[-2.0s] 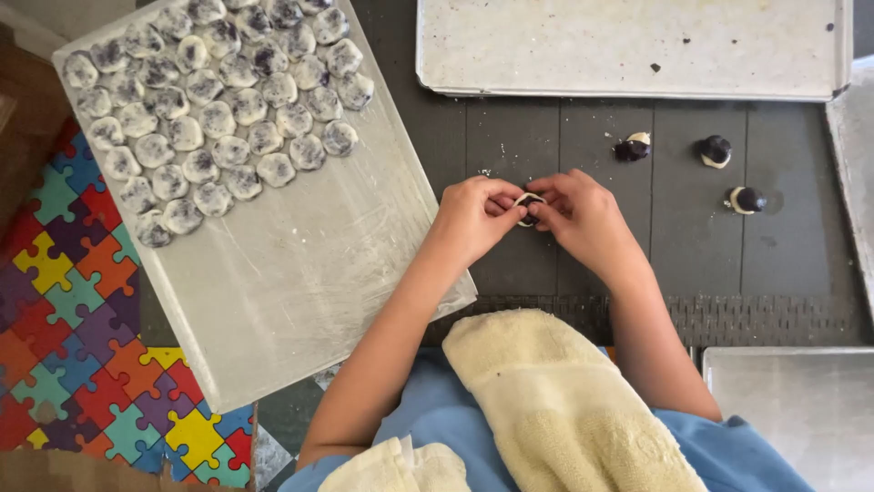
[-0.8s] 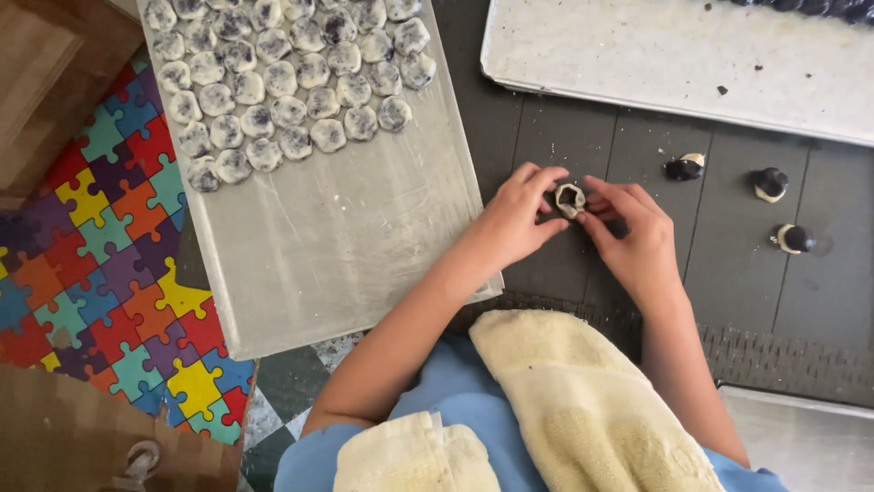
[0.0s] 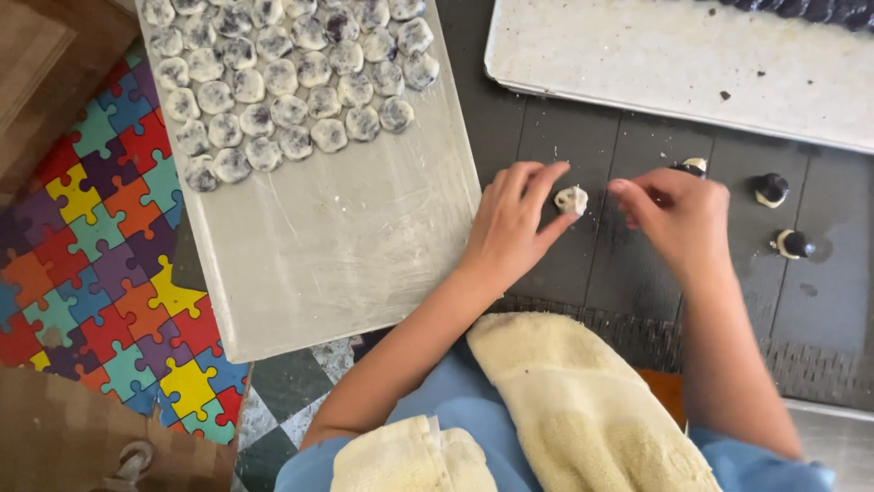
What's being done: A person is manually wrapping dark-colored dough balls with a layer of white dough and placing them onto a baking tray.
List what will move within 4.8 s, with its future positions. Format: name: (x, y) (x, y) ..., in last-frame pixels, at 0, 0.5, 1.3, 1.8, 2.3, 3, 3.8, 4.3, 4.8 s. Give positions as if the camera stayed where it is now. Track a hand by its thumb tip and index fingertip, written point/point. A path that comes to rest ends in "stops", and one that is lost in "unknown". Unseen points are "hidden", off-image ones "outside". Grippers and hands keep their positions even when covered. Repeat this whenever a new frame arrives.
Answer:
dark ball with white dough wrap: (571, 201) (575, 208) (576, 200) (574, 208) (567, 207) (446, 182) (423, 103) (428, 105) (432, 107)
left hand: (572, 211)/(564, 167) (589, 219)/(582, 174) (561, 203)/(575, 197) (579, 225)/(575, 185) (491, 199)/(493, 167) (415, 175)/(446, 160) (401, 136)/(385, 91) (415, 160)/(402, 110) (555, 162)/(566, 119)
right hand: (614, 182)/(621, 202) (563, 205)/(611, 219) (583, 204)/(609, 221) (568, 210)/(610, 223) (579, 210)/(557, 183) (449, 190)/(448, 164) (420, 125)/(424, 80) (419, 159)/(403, 108) unknown

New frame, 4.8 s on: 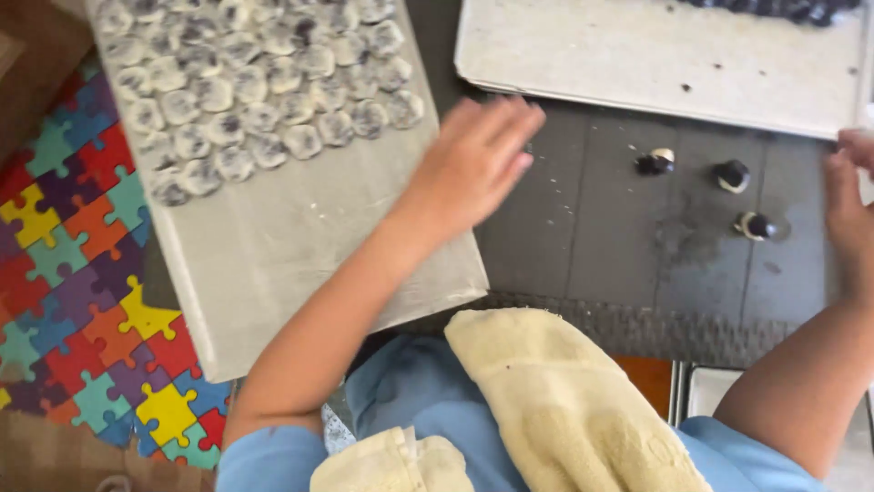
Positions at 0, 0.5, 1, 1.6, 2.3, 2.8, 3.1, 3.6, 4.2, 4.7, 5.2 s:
dark ball with white dough wrap: (655, 163) (656, 163) (656, 163) (656, 168) (640, 175) (594, 175) (573, 177) (546, 181) (545, 178) (555, 176) (548, 176)
left hand: (527, 156)/(535, 112) (642, 175)/(663, 143) (642, 177)/(670, 142) (639, 176)/(668, 150) (635, 189)/(650, 157) (597, 187)/(599, 152) (575, 179)/(572, 160) (546, 180)/(547, 167) (545, 179)/(546, 161) (550, 184)/(556, 166) (541, 183)/(553, 156)

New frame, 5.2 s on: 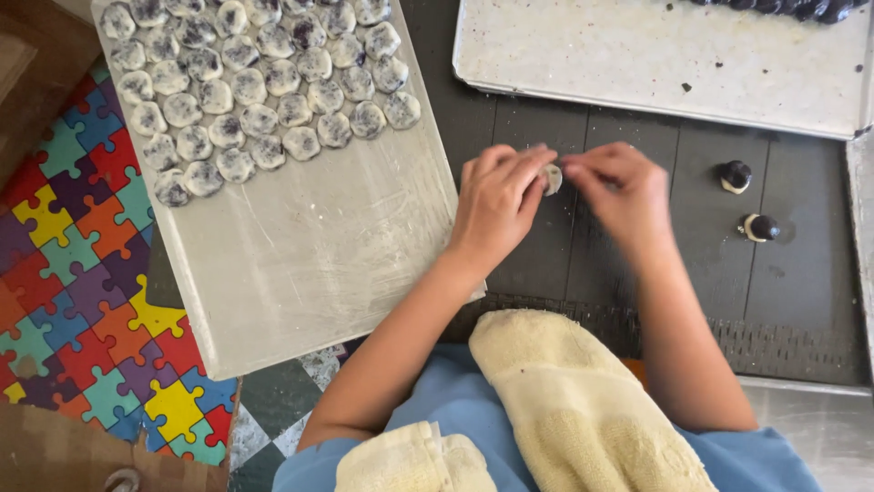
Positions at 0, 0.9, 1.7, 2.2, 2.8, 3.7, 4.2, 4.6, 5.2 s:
dark ball with white dough wrap: (549, 179) (550, 180) (497, 137) (490, 132) stops
dark ball with white dough wrap: (735, 176) hidden (717, 179) (594, 201) (583, 197) (560, 207) (550, 201) stops
left hand: (542, 186)/(553, 160) (546, 172)/(553, 153) (518, 147)/(525, 134) (594, 221)/(594, 178) (572, 209)/(580, 159) (559, 199)/(560, 191) (548, 201)/(550, 184) (544, 198)/(547, 169) (551, 209)/(552, 183)
right hand: (566, 171)/(567, 165) (623, 158)/(613, 175) (710, 200)/(726, 189) (594, 208)/(600, 175) (585, 208)/(596, 174) (567, 205)/(566, 185) (560, 201)/(564, 191) (565, 203)/(565, 186) (561, 200)/(561, 178)

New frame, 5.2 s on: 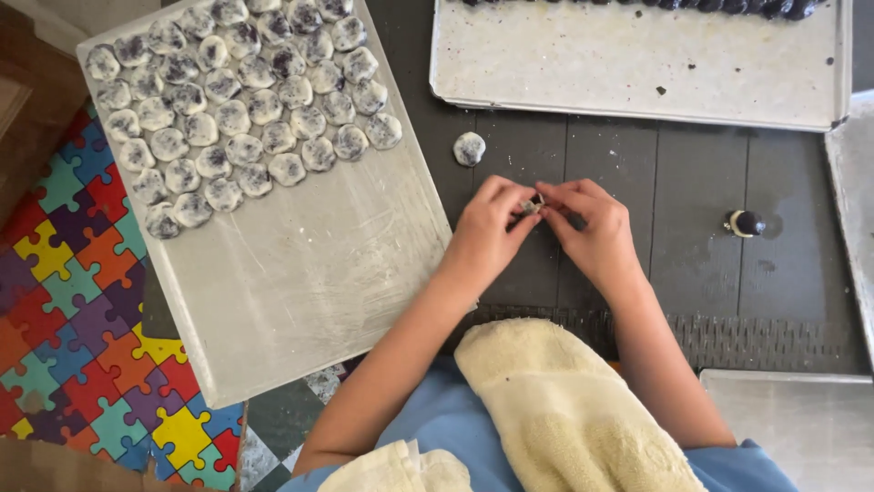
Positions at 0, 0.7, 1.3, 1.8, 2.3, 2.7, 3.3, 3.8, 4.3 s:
dark ball with white dough wrap: (531, 205) (528, 201) (534, 192) (544, 179) (543, 157) (534, 170) stops
dark ball with white dough wrap: (744, 224) (744, 224) (744, 224) (748, 221) (715, 225) (570, 219) (529, 224) (542, 217) (540, 213)
left hand: (534, 218)/(533, 193) (526, 211)/(524, 165) (546, 200)/(533, 176) (554, 200)/(549, 182) (544, 186)/(545, 164) (561, 232)/(564, 196) (523, 225)/(526, 204) (540, 219)/(543, 202) (536, 227)/(533, 192)
right hand: (542, 209)/(540, 188) (550, 194)/(554, 193) (535, 211)/(572, 221) (766, 224)/(761, 213) (706, 246)/(726, 222) (573, 230)/(581, 198) (537, 222)/(536, 203) (552, 217)/(553, 209) (554, 224)/(553, 198)

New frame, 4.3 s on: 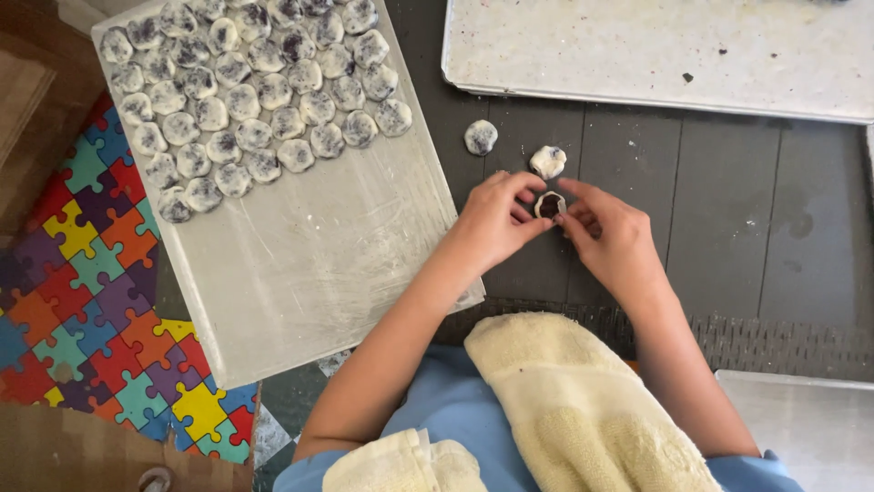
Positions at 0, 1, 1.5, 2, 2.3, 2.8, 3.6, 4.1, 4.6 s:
dark ball with white dough wrap: (548, 161) (548, 161) (548, 161) (548, 161) (548, 161) (548, 161) (556, 169) (238, 249) (189, 236)
dark ball with white dough wrap: (550, 206) (558, 212) (555, 210) (550, 206) (554, 207) (552, 212) (508, 250) (141, 297) (132, 262)
left hand: (547, 221)/(545, 184) (553, 210)/(567, 192) (538, 207)/(555, 195) (552, 214)/(551, 186) (563, 221)/(555, 195) (547, 203)/(550, 195) (513, 237)/(522, 222) (168, 288)/(121, 260) (174, 264)/(151, 237)
right hand: (565, 217)/(565, 191) (568, 214)/(565, 204) (574, 207)/(573, 201) (577, 198)/(589, 207) (552, 215)/(599, 227) (569, 168)/(586, 173) (564, 172)/(563, 155) (250, 253)/(230, 234) (200, 254)/(191, 220)

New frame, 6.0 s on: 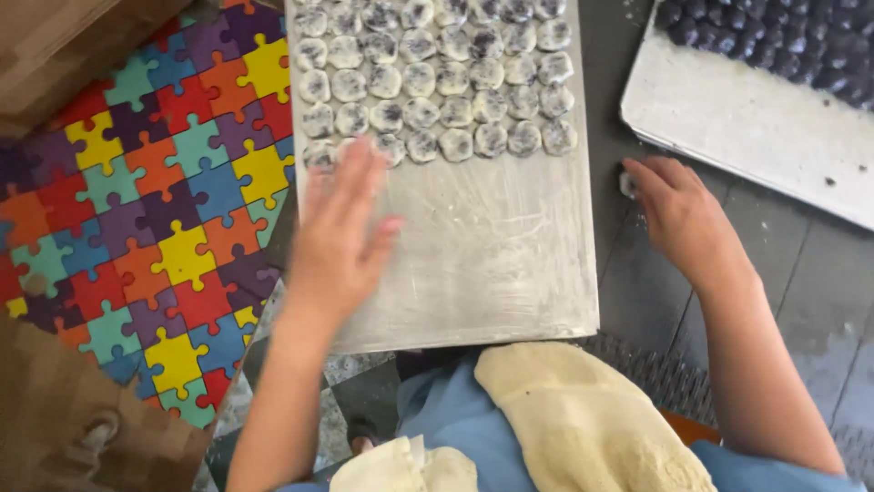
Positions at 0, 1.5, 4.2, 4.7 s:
dark ball with white dough wrap: (632, 183) (393, 183) (405, 182) (405, 182)
left hand: (400, 221)/(389, 159) (368, 197)/(340, 150) (343, 37)/outside outside
right hand: (640, 196)/(628, 162) (385, 211)/(365, 161) unknown

